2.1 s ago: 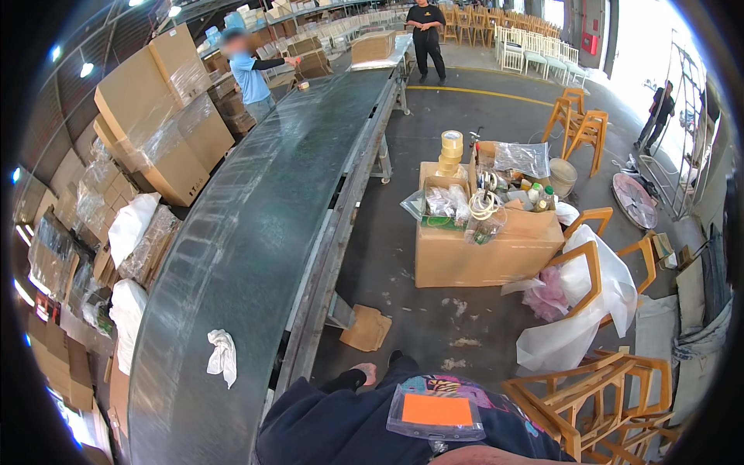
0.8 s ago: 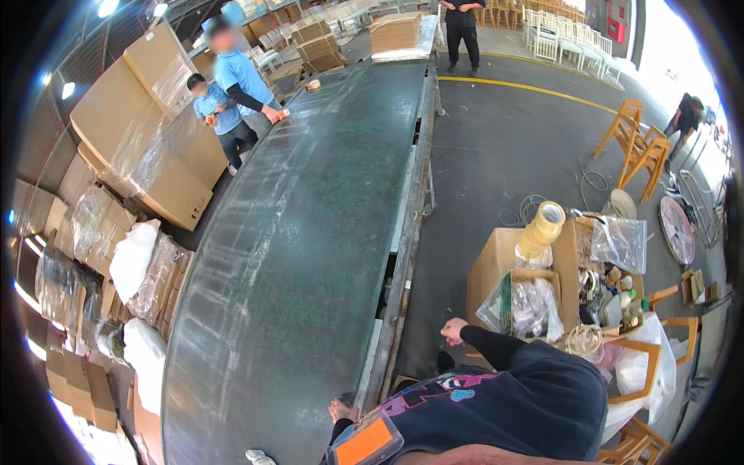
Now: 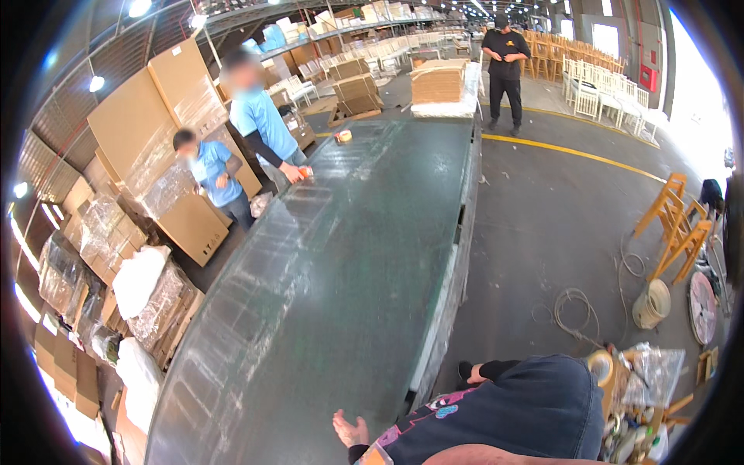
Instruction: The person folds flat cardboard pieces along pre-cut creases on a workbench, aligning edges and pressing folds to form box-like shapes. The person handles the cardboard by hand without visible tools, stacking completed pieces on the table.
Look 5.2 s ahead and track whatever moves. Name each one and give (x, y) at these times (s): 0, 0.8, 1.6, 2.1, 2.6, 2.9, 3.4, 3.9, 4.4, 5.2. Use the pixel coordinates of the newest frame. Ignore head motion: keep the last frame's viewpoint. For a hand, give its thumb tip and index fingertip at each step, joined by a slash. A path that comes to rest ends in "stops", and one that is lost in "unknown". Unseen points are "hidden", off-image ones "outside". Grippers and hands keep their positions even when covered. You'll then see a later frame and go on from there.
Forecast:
white plastic straps: hidden hidden (419, 82) (419, 82) (431, 97) (428, 116) (468, 113) (468, 112) (470, 112) (509, 116)
left hand: (361, 421)/(338, 411) (441, 299)/(437, 307) (484, 162)/(481, 162) (485, 99)/(474, 94) (465, 88)/(452, 88) (449, 91)/(446, 99) (477, 106)/(471, 109) (469, 108)/(463, 107) (458, 115)/(455, 115) (540, 128)/(540, 130)
right hand: (465, 386)/(477, 383) (517, 313)/(522, 321) (535, 158)/(535, 161) (554, 189)/(554, 194) (533, 107)/(534, 109) (504, 101)/(504, 103) (465, 94)/(461, 91) (464, 98)/(463, 98) (470, 96)/(470, 96) (546, 121)/(548, 121)

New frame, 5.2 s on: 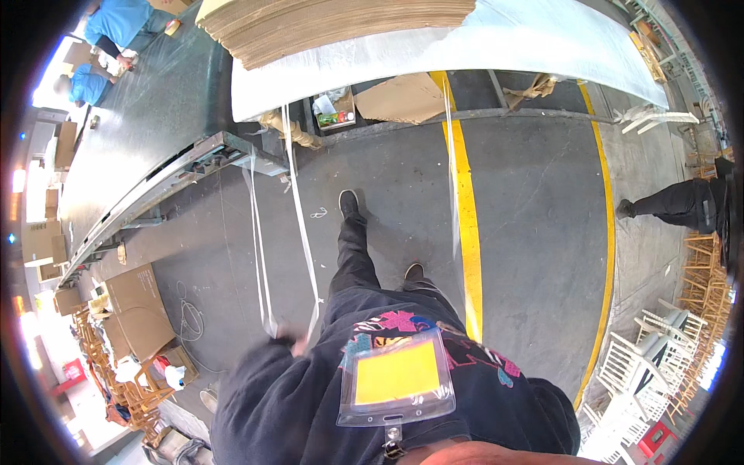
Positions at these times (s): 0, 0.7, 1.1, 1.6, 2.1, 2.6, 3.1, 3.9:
white plastic straps: (300, 221) (298, 174) (279, 240) (355, 220) (344, 235) (402, 196) (433, 193) (402, 201)
left hand: (307, 314)/(301, 315) (341, 257)/(338, 258) (277, 289)/(203, 230) (281, 321)/(281, 332) (329, 280)/(322, 272) (430, 234)/(432, 175) (452, 236)/(443, 254) (404, 203)/(410, 220)
right hand: (462, 329)/(464, 331) (299, 208)/(303, 229) (239, 272)/(280, 282) (447, 239)/(428, 269) (347, 279)/(351, 234) (482, 190)/(450, 205) (484, 187)/(453, 201) (450, 210)/(444, 226)

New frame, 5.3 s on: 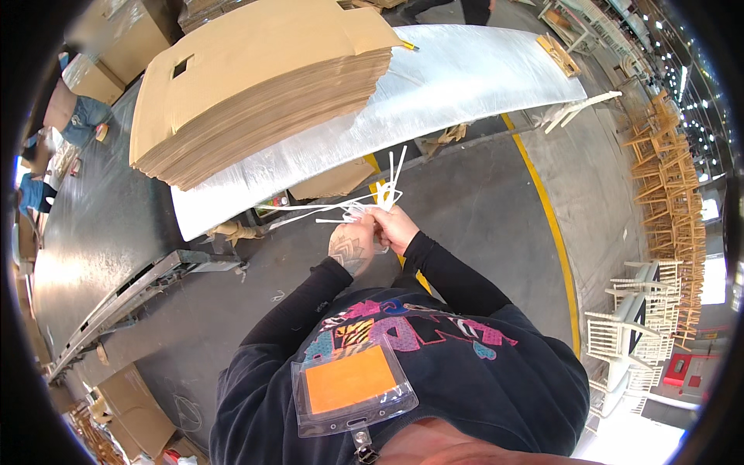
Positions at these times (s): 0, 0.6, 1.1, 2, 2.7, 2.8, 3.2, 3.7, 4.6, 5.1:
white plastic straps: (370, 209) (421, 186) (418, 157) (419, 38) hidden hidden hidden hidden hidden hidden
die-cut cardboard sheet: (256, 64) (256, 64) (256, 64) (256, 64) (256, 64) (256, 64) (256, 64) (256, 64) (263, 84) (257, 90)
left hand: (374, 232)/(368, 229) (400, 170)/(411, 173) (395, 144)/(408, 148) (399, 114)/(395, 119) (426, 210)/(425, 215) (420, 208)/(424, 213) (419, 245)/(426, 254) (275, 203)/(264, 192) (225, 123)/(230, 121) (213, 143)/(219, 133)
right hand: (369, 208)/(363, 216) (418, 176)/(413, 172) (416, 143)/(420, 135) (424, 45)/(420, 42) (415, 8)/(417, 7) (411, 3)/(411, 2) (392, 18)/(384, 16) (326, 68)/(302, 60) (339, 90)/(330, 90) (229, 86)/(215, 74)

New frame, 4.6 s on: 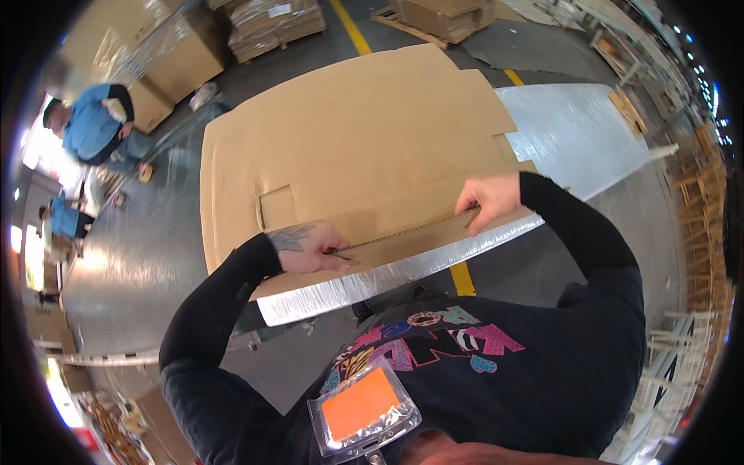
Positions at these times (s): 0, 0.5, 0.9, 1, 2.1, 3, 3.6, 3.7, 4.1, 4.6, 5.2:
die-cut cardboard sheet: (366, 192) (368, 209) (357, 199) (351, 183) (288, 214) (336, 213) (168, 255) (158, 261) (150, 267) stops
left hand: (344, 273)/(345, 262) (342, 311)/(346, 298) (291, 265)/(297, 255) (268, 244)/(272, 236) (176, 186)/(180, 180) outside (100, 322)/(103, 312) (111, 319)/(115, 311) (144, 263)/(138, 263) (211, 246)/(198, 223) (203, 255)/(204, 250)
right hand: (472, 238)/(458, 229) (333, 208)/(309, 184) (318, 217)/(298, 190) (315, 193)/(298, 165) (278, 134)/(282, 112) (304, 118)/(302, 107) (345, 90)/(349, 77) (354, 99)/(359, 82) (379, 239)/(340, 187) (392, 234)/(352, 197) (393, 233)/(357, 196)

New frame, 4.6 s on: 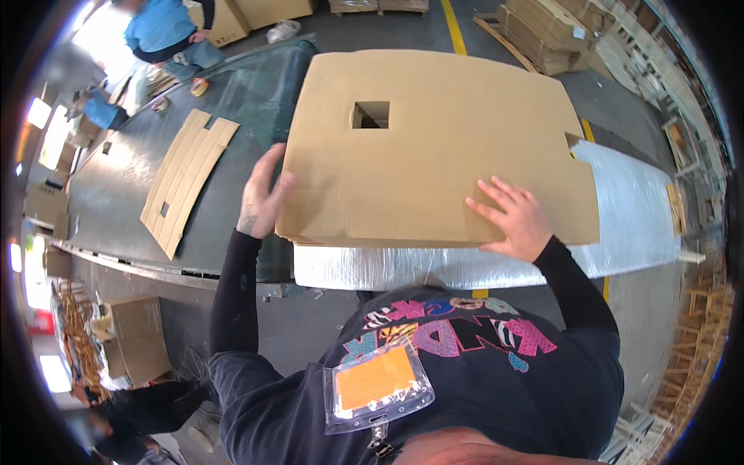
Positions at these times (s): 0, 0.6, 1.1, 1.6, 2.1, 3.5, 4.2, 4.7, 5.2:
die-cut cardboard sheet: (436, 149) (436, 149) (433, 153) (438, 125) (447, 198) (437, 201) (426, 223) (427, 207) (432, 216)
left hand: (292, 189)/(282, 157) (276, 194)/(273, 189) (299, 182)/(303, 187) (269, 147)/(261, 140) (369, 270)/(386, 242) (387, 286)/(397, 276) (383, 314)/(393, 289) (364, 297)/(377, 273) (409, 333)/(407, 289)
right hand: (484, 248)/(468, 201) (486, 248)/(472, 201) (496, 234)/(487, 191) (542, 198)/(518, 162) (480, 277)/(469, 253) (405, 194)/(391, 167) (404, 166)/(393, 143) (402, 171)/(389, 146) (443, 154)/(446, 108)

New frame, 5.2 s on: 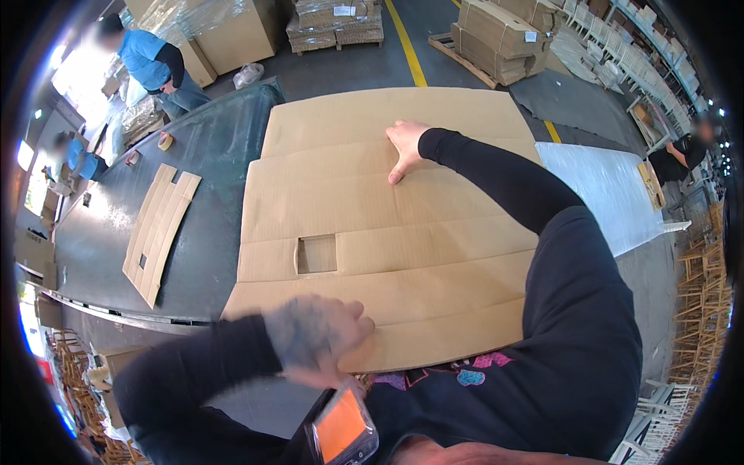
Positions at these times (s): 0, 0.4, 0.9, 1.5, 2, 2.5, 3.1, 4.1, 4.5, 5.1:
die-cut cardboard sheet: (389, 250) (392, 246) (400, 253) (400, 245) (354, 211) (201, 213) (140, 228) (169, 221) stops
left hand: (361, 374)/(358, 330) (391, 250)/(413, 206) (392, 250)/(416, 208) (393, 252)/(417, 211) (225, 296)/(214, 283) (149, 333)/(148, 310) (77, 332)/(78, 304) (334, 275)/(338, 221) (320, 267)/(328, 216) (322, 279)/(336, 243)
right hand: (392, 187)/(393, 138) (392, 174)/(398, 143) (395, 171)/(401, 146) (408, 181)/(413, 176) (367, 73)/(369, 65) (333, 75)/(350, 45) (276, 114)/(279, 108) (453, 259)/(438, 202) (452, 251)/(434, 206) (468, 256)/(454, 220)

